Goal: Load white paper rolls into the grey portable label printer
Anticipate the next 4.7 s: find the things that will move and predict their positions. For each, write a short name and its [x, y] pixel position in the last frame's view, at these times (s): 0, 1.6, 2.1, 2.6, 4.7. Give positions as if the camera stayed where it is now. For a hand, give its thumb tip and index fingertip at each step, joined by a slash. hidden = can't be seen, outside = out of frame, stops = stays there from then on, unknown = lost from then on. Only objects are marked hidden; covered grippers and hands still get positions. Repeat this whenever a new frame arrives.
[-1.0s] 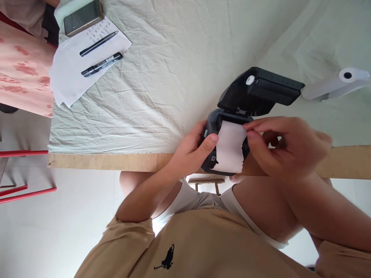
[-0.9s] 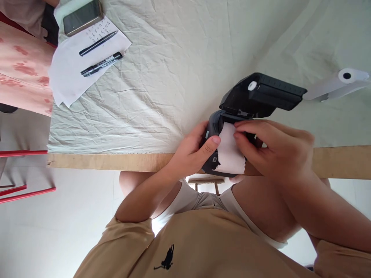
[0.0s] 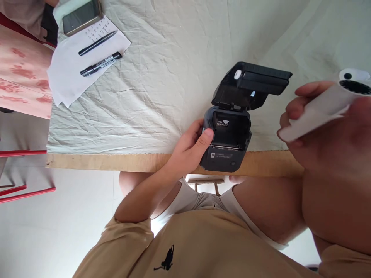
thin white paper roll with wide black core: [322, 110] [275, 113] stops
thick white paper roll with small core: [348, 76] [316, 95] [305, 95] [262, 139] [228, 152]
left hand: [219, 122]/[219, 128] [219, 124]/[219, 127] [218, 124]/[218, 126] [223, 135]/[218, 125] [229, 167]/[210, 104]
right hand: [326, 103]/[278, 101] [290, 96]/[305, 81] [277, 107]/[290, 84] [245, 143]/[247, 142] [238, 138]/[240, 134]

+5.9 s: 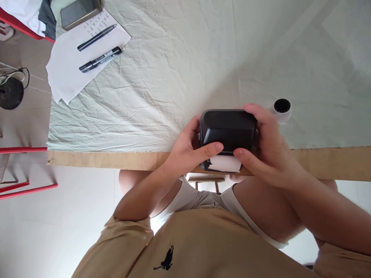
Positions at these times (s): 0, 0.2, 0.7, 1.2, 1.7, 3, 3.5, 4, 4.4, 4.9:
thin white paper roll with wide black core: [281, 110] [281, 110] [281, 110] [281, 110] [281, 110] [281, 110] [281, 110] [281, 110] [274, 113] [268, 116]
thick white paper roll with small core: [224, 163] [225, 162] [227, 162] [222, 160] [227, 161] hidden [358, 89] [332, 88] stops
left hand: [229, 154]/[217, 121] [229, 152]/[218, 121] [202, 116]/[216, 105] [214, 114]/[216, 125] [208, 117]/[217, 126] [213, 114]/[217, 114] stops
right hand: [231, 147]/[236, 106] [230, 146]/[233, 109] [231, 150]/[237, 107] [229, 152]/[242, 100] [229, 150]/[245, 106] unknown

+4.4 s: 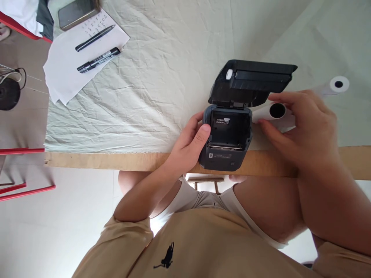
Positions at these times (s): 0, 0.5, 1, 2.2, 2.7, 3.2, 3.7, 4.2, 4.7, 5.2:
thin white paper roll with wide black core: [271, 114] [266, 116] hidden [224, 139] [229, 142] [228, 143] [230, 158] [225, 158] [225, 159] [222, 157]
left hand: [211, 115]/[215, 115] [211, 116]/[214, 114] [217, 130]/[213, 110] [226, 140]/[218, 113] [231, 159]/[208, 100] [231, 164]/[208, 100] [223, 160]/[206, 104] [221, 134]/[217, 118] [206, 117]/[214, 119] [205, 115]/[216, 120]

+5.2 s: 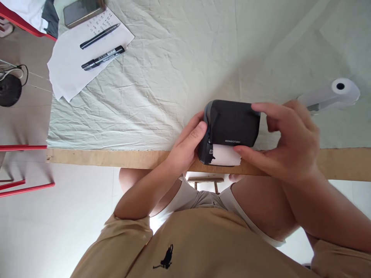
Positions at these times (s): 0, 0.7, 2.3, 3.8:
thin white paper roll with wide black core: [225, 154] [232, 137] [279, 106] [269, 107]
thick white paper roll with small core: [328, 93] [328, 93] [328, 93] [273, 146]
left hand: [209, 114]/[219, 119] [220, 120]/[225, 121] [220, 120]/[223, 122] [223, 128]/[222, 117]
right hand: [229, 143]/[237, 110] [253, 121]/[240, 129] [258, 110]/[268, 99] [250, 144]/[258, 140]

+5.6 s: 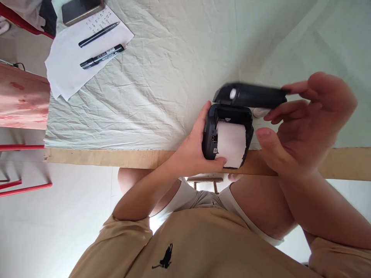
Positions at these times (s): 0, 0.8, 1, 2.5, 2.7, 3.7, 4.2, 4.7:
thick white paper roll with small core: [231, 141] [229, 155] [230, 155] [232, 138] [233, 140] [308, 104] [328, 95] [319, 95]
left hand: [233, 167]/[212, 99] [230, 144]/[218, 122] [233, 146]/[219, 121] [217, 124]/[221, 123] [220, 129]/[222, 122] [220, 119]/[221, 122] stops
right hand: [252, 129]/[290, 77] [235, 136]/[234, 136] [233, 136]/[233, 134] [249, 137]/[251, 143] [250, 127]/[245, 136] unknown

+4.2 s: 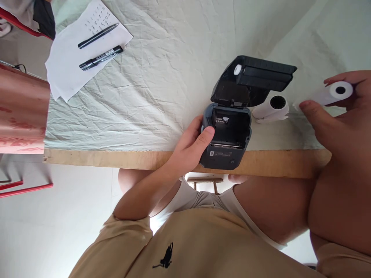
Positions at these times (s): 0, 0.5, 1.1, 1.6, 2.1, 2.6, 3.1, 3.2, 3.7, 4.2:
thin white paper roll with wide black core: [271, 108] [271, 108] [266, 116] [265, 118] [275, 127] [238, 124] [232, 127] [231, 133] [228, 142] [228, 147]
thick white paper roll with small core: [328, 95] [317, 96] stops
left hand: [220, 120]/[220, 125] [220, 118]/[221, 123] [217, 122]/[219, 123] [218, 122]/[221, 122] [224, 127]/[222, 121] [223, 134]/[224, 120] [231, 133]/[226, 122] [227, 132]/[224, 121] [230, 158]/[208, 101] [230, 163]/[207, 102]

